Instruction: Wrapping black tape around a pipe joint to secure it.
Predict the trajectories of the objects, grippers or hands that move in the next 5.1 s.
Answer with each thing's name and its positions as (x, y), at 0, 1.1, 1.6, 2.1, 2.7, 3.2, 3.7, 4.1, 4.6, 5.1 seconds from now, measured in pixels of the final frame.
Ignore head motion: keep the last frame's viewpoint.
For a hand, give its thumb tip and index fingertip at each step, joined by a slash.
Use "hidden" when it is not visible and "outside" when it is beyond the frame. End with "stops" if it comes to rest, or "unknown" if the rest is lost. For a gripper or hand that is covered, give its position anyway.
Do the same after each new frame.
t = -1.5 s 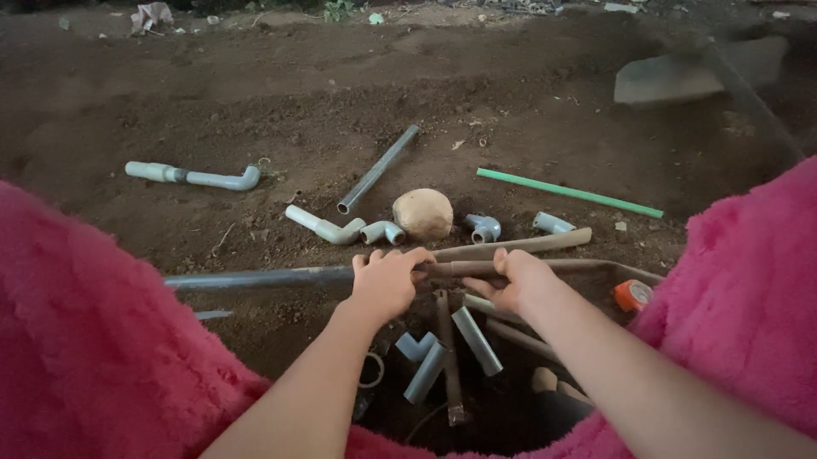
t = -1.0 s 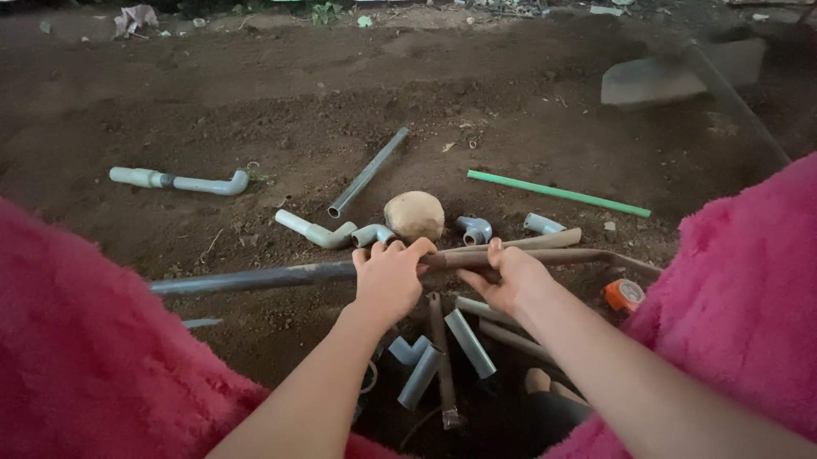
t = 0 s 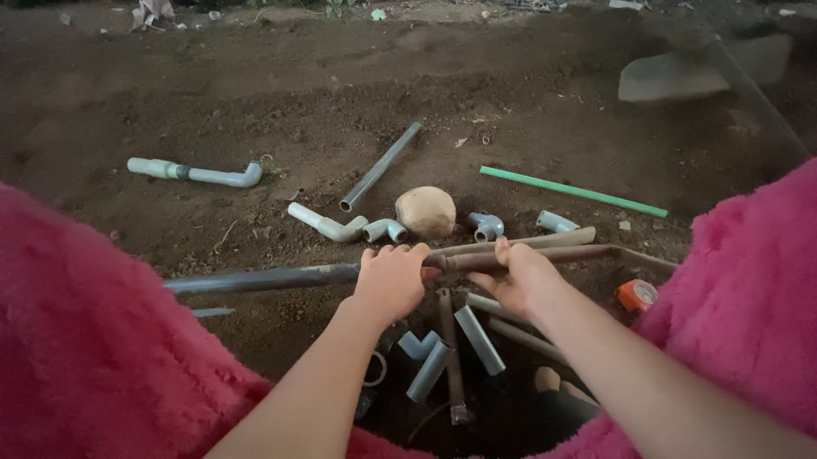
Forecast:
long joined grey and brown pipe: (440, 263) (442, 274) (369, 240) (318, 248) (467, 223) (471, 240) (436, 230) (446, 239) (430, 259) (435, 265)
left hand: (418, 272)/(428, 263) (318, 275)/(283, 292) (297, 240)/(302, 236) (238, 250)/(254, 240) (351, 225)/(356, 232) (280, 264)/(279, 275) (246, 240)/(253, 253) (297, 236)/(295, 251) (385, 287)/(371, 272) (423, 274)/(428, 262)
right hand: (499, 245)/(510, 250) (541, 259)/(557, 279) (517, 209)/(533, 229) (514, 172)/(548, 203) (523, 198)/(523, 198) (566, 211)/(565, 221) (469, 219)/(461, 212) (459, 225)/(450, 229) (445, 250)/(440, 256) (450, 251)/(435, 263)

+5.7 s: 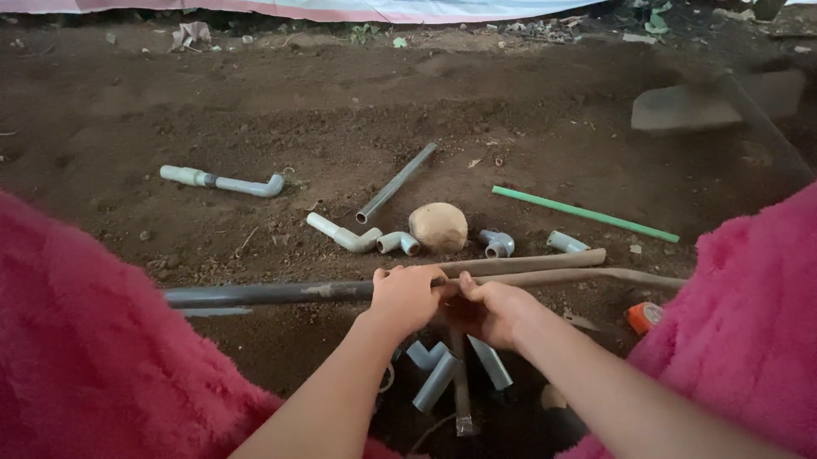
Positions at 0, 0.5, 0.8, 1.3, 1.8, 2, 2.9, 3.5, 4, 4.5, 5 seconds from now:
black tape roll: (386, 377) (386, 377) (386, 377) (384, 383) (383, 388) (402, 360) (445, 258) (443, 260) (441, 243) (432, 248) (437, 256)
left hand: (437, 291)/(446, 285) (434, 285)/(444, 278) (422, 248)/(420, 270) (384, 376)/(382, 376) (389, 377)/(382, 374) (422, 372)/(399, 363) (442, 274)/(437, 266) (438, 276)/(438, 261) (426, 238)/(425, 251) (439, 265)/(424, 228) (448, 274)/(438, 234)
right hand: (460, 270)/(450, 285) (454, 261)/(445, 282) (460, 270)/(454, 285) (458, 276)/(449, 288) (461, 279)/(448, 291) (457, 278)/(460, 292) (466, 230)/(439, 272) (452, 244)/(441, 248) (452, 251)/(449, 249) (443, 258)/(439, 245) (440, 247)/(442, 248)

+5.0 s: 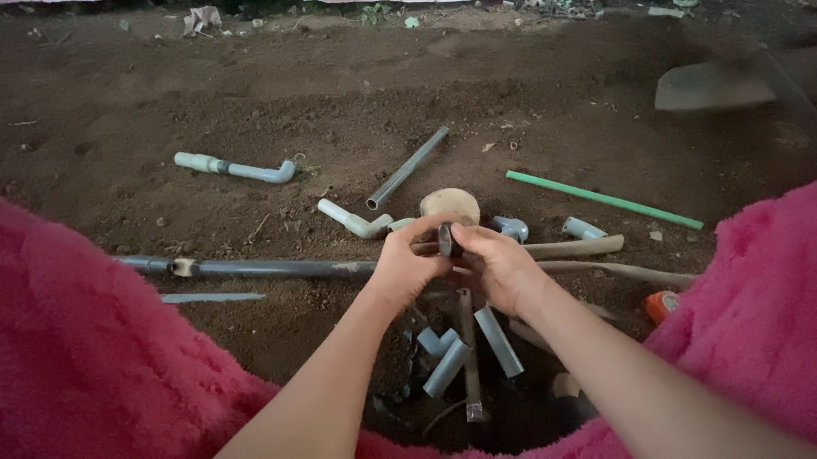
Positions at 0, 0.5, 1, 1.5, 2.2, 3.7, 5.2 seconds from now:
black tape roll: (446, 238) (436, 231) (434, 246) (437, 252) (445, 249) (441, 256) (443, 243)
left hand: (457, 257)/(447, 217) (449, 232)/(440, 214) (434, 231)/(429, 227) (425, 243)/(429, 210) (429, 251)/(421, 210) (426, 253)/(422, 207) (437, 243)/(417, 228)
right hand: (449, 229)/(451, 230) (442, 249)/(447, 238) (438, 259)/(439, 246) (444, 262)/(444, 253) (449, 260)/(453, 250) (463, 273)/(445, 262) (461, 253)/(451, 249)

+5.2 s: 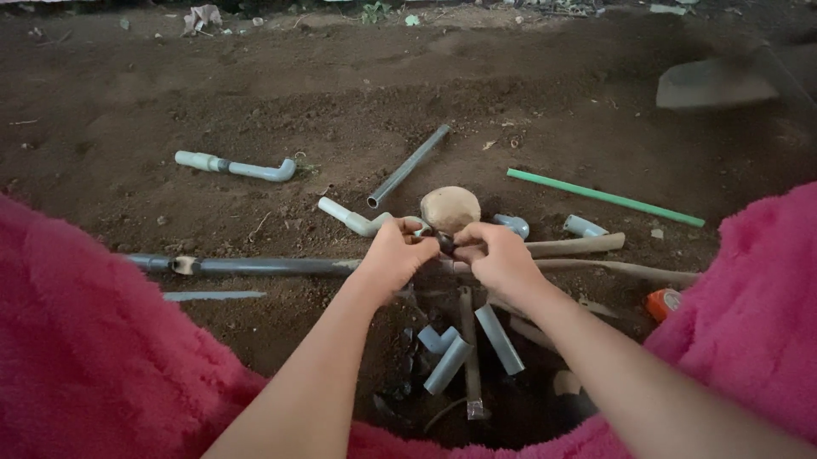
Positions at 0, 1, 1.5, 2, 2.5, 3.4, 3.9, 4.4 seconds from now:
black tape roll: (444, 242) (439, 229) (427, 256) (428, 274) (451, 295) (443, 287) (467, 300) (473, 307)
left hand: (438, 242)/(418, 227) (426, 209)/(427, 224) (426, 245)/(421, 254) (422, 254)/(426, 256) (424, 277)/(431, 244) (448, 253)/(439, 233) (431, 261)/(426, 252) (430, 282)/(431, 267)
right hand: (462, 253)/(452, 248) (455, 224)/(453, 225) (438, 261)/(440, 256) (436, 274)/(448, 277) (455, 294)/(463, 301) (444, 274)/(439, 264) (461, 282)/(466, 277) (467, 284)/(473, 285)

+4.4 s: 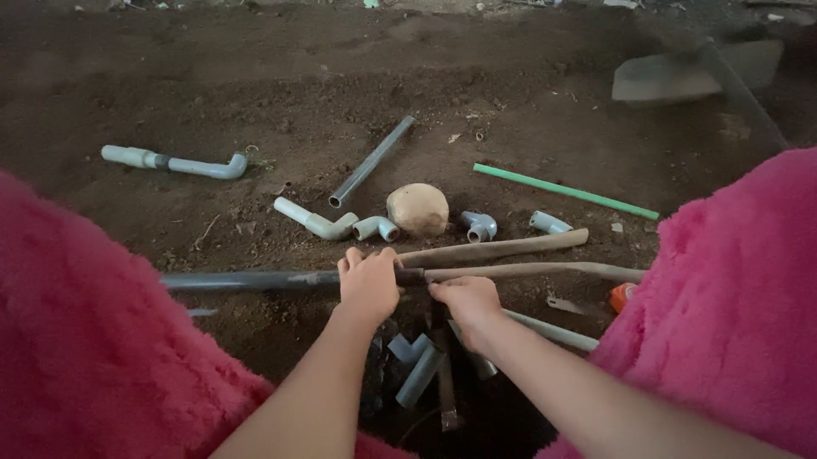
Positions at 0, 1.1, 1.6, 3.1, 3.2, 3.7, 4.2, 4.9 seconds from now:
long joined grey and brown pipe: (423, 277) (422, 289) (419, 290) (426, 257) (426, 261) (419, 279) (415, 297) (415, 297)
black tape roll: (438, 311) (429, 316) hidden (437, 311) (426, 306) (424, 290) (422, 272) (418, 272)
left hand: (393, 287)/(394, 271) (407, 270)/(410, 287) (414, 268)/(404, 287) (428, 239)/(406, 263) (428, 239)/(408, 261) (418, 242)/(416, 250) (423, 246)/(407, 274) (427, 256)/(420, 243)
right hand: (431, 288)/(438, 288) (427, 272)/(447, 275) (421, 274)/(444, 279) (431, 302)/(431, 302) (415, 289)/(434, 291) (441, 286)/(454, 273) (433, 285)/(445, 270) (431, 290)/(437, 271)

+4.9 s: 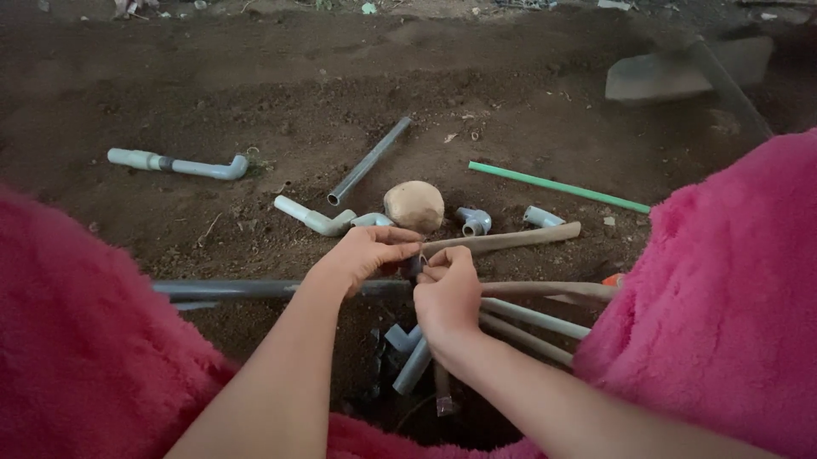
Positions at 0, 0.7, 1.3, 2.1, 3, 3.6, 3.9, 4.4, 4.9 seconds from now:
long joined grey and brown pipe: (408, 289) (413, 287) (420, 291) (417, 287) (420, 294) (421, 295) (418, 289) (420, 286) (419, 266)
black tape roll: (414, 266) (418, 290) (423, 311) (417, 319) (418, 328) (418, 330) (417, 323) (421, 320) (424, 308)
left hand: (422, 251)/(416, 239) (433, 272)/(421, 254) (414, 250)/(414, 238) (410, 256)/(402, 246) (427, 277)/(412, 263) (420, 281)/(417, 283) (410, 281)/(423, 278) (401, 301)/(420, 276) (401, 274)/(423, 252)
right hand: (426, 283)/(432, 265) (411, 300)/(424, 300) (411, 302)/(439, 296) (400, 300)/(420, 308) (419, 313)/(412, 310) (419, 310)/(420, 309) (416, 303)/(424, 305) (413, 300)/(427, 306) (414, 287)/(425, 285)

